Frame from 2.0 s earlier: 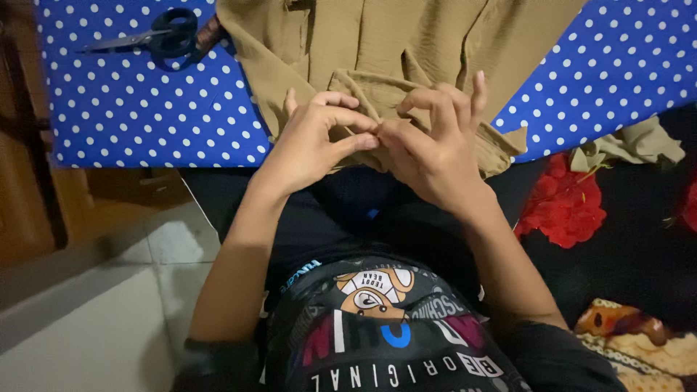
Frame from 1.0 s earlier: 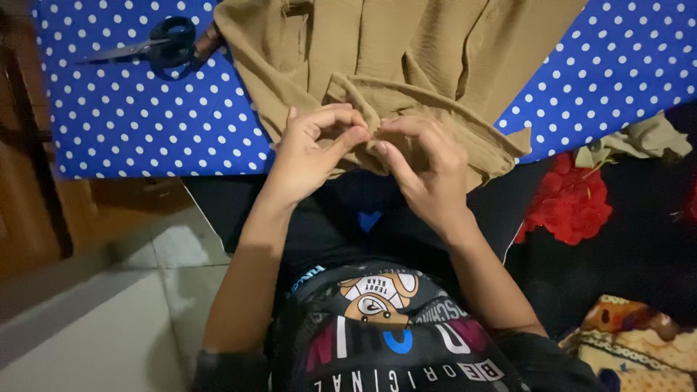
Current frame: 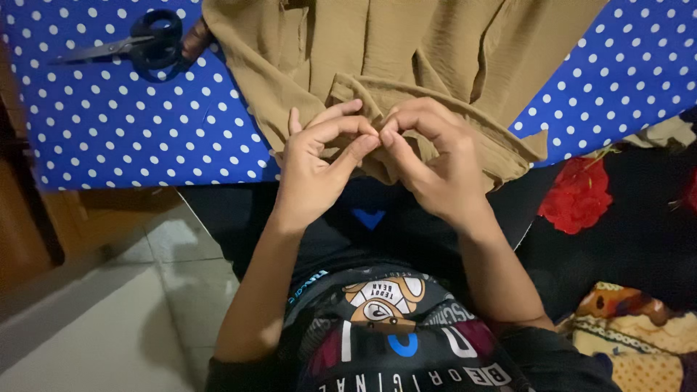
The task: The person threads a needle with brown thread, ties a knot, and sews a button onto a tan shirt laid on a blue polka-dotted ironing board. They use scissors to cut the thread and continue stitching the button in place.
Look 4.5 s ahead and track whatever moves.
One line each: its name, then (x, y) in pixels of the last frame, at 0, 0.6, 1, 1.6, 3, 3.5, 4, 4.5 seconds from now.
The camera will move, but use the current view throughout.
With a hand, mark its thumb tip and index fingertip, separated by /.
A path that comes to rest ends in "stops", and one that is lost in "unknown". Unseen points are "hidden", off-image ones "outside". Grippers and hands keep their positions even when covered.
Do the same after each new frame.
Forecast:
left hand: (374, 142)/(374, 139) (374, 144)/(375, 143) (374, 145)/(374, 144) (373, 147)/(372, 143) (375, 135)/(360, 114) (373, 136)/(361, 119) (375, 136)/(360, 131) (373, 132)/(336, 111)
right hand: (386, 135)/(390, 130) (389, 137)/(391, 127) (391, 142)/(387, 132) (389, 150)/(387, 133) (389, 133)/(383, 129) (382, 137)/(384, 130) (383, 132)/(382, 128) (383, 130)/(382, 131)

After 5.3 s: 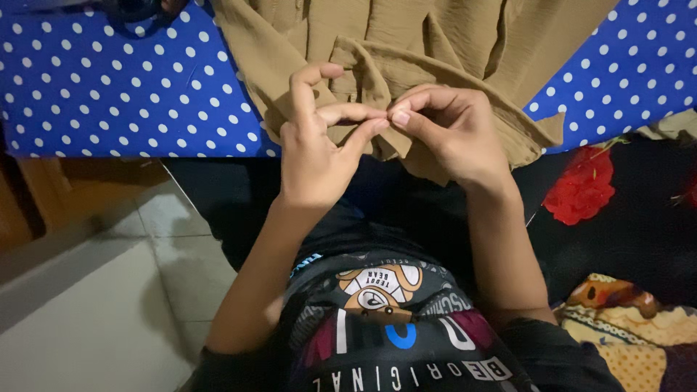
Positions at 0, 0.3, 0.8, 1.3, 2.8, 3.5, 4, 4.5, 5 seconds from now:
left hand: (383, 120)/(336, 71) (383, 117)/(336, 71) (382, 118)/(337, 70) (382, 124)/(352, 79) (368, 146)/(354, 141) (365, 145)/(361, 136) (358, 136)/(360, 130) (356, 140)/(357, 139) (355, 141)/(352, 144)
right hand: (397, 116)/(394, 116) (397, 115)/(395, 116) (400, 113)/(395, 112) (401, 123)/(398, 123) (383, 135)/(378, 130) (376, 132)/(373, 129) (378, 129)/(375, 126) (374, 121)/(374, 125) (379, 115)/(379, 121)

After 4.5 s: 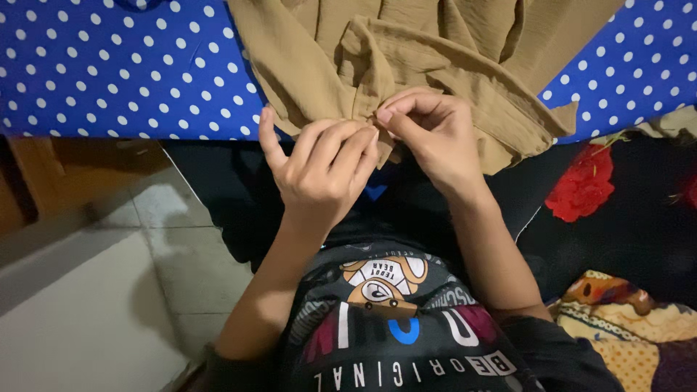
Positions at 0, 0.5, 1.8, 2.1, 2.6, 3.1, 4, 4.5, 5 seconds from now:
tan button-up shirt: (416, 49) (419, 48) (415, 47) (417, 44) (411, 36) (413, 19) (439, 20) (479, 5) outside
left hand: (365, 134)/(366, 133) (363, 135)/(360, 138) (383, 163)/(373, 167) (376, 180)/(351, 168) (307, 187)/(315, 180) (231, 114)/(258, 131) (158, 82)/(118, 34) (475, 215)/(451, 90) (431, 139)/(411, 98)
right hand: (383, 115)/(382, 119) (387, 109)/(387, 116) (402, 143)/(403, 141) (395, 182)/(389, 178) (369, 138)/(347, 102) (361, 126)/(376, 130) (526, 137)/(524, 117) (627, 134)/outside (591, 121)/(579, 98)

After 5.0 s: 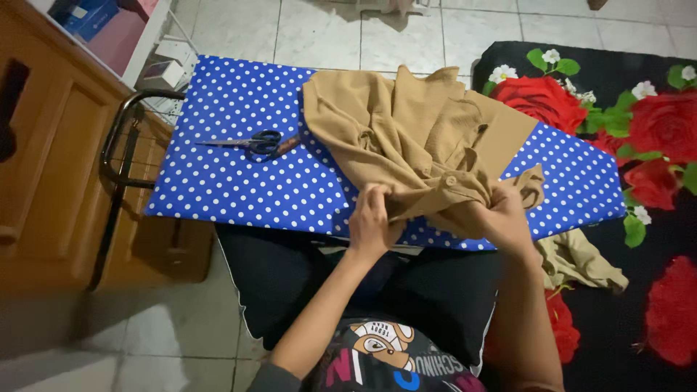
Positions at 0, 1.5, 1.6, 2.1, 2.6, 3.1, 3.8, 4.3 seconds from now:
tan button-up shirt: (419, 152) (418, 172) (420, 172) (429, 179) (421, 173) stops
left hand: (401, 218)/(388, 191) (331, 178)/(310, 139) (326, 179)/(291, 139) (298, 168)/(315, 159) (337, 189)/(330, 181) (327, 167)/(325, 161) (318, 174)/(303, 158) (273, 207)/(263, 200)
right hand: (467, 201)/(459, 194) (537, 195)/(545, 197) (542, 189)/(548, 191) (570, 183)/(559, 177) (563, 214)/(564, 206) (560, 194)/(570, 201) (528, 185)/(536, 186) (383, 180)/(382, 171)

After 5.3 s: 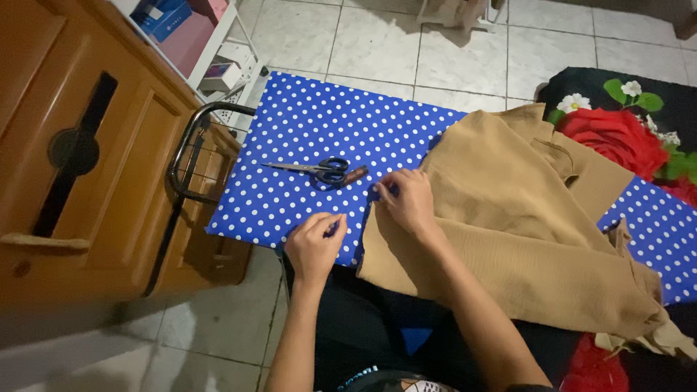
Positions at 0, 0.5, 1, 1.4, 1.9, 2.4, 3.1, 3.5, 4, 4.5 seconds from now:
tan button-up shirt: (512, 223) (512, 223) (512, 223) (512, 223) (512, 223) (513, 227) (545, 231) (568, 222) (549, 225) (532, 222)
spool of brown thread: (355, 175) (355, 175) (358, 173) (357, 173) (345, 174) (327, 184) (318, 188) stops
left hand: (342, 217)/(336, 217) (359, 195)/(352, 194) (356, 186)/(351, 185) (361, 189)/(355, 185) (344, 184)/(339, 182) (327, 191)/(323, 188) (490, 264)/(484, 256) (472, 223)/(474, 221) (451, 246)/(453, 234) (433, 217)/(425, 213)
right hand: (378, 185)/(381, 185) (420, 219)/(423, 216) (405, 215)/(412, 213) (417, 209)/(419, 207) (428, 202)/(429, 201) (514, 225)/(509, 211) (667, 309)/(674, 305) outside (643, 312)/(650, 304) (628, 269)/(648, 271)

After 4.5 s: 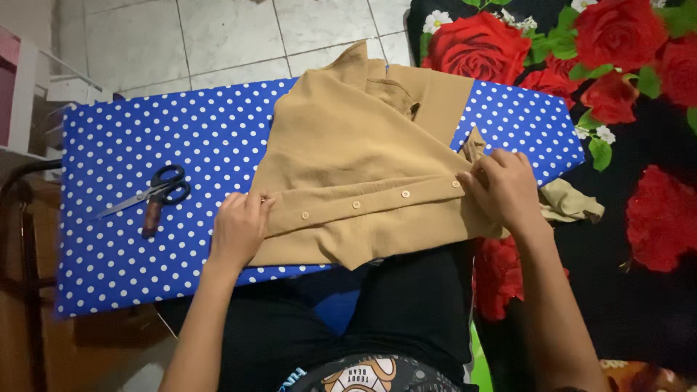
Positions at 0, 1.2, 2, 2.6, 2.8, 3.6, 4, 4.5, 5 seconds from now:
spool of brown thread: (151, 218) (151, 218) (151, 218) (151, 218) (157, 210) (199, 222) (199, 222) (219, 231) (215, 233)
sewing needle: hidden hidden (204, 236) (151, 224) (160, 217) hidden hidden hidden hidden
left hand: (272, 201)/(264, 200) (185, 219)/(180, 220) (196, 244)/(199, 240) (147, 229)/(143, 231) (154, 224)/(154, 223) (162, 226)/(168, 227) (178, 223)/(176, 224) (201, 222)/(197, 220) (190, 223)/(187, 221)
right hand: (462, 178)/(478, 173) (393, 195)/(399, 184) (215, 234)/(211, 230) (219, 213)/(204, 202) (218, 204)/(207, 197) (300, 217)/(299, 218) (319, 257)/(318, 254) (334, 257)/(335, 264) (333, 221)/(329, 228)

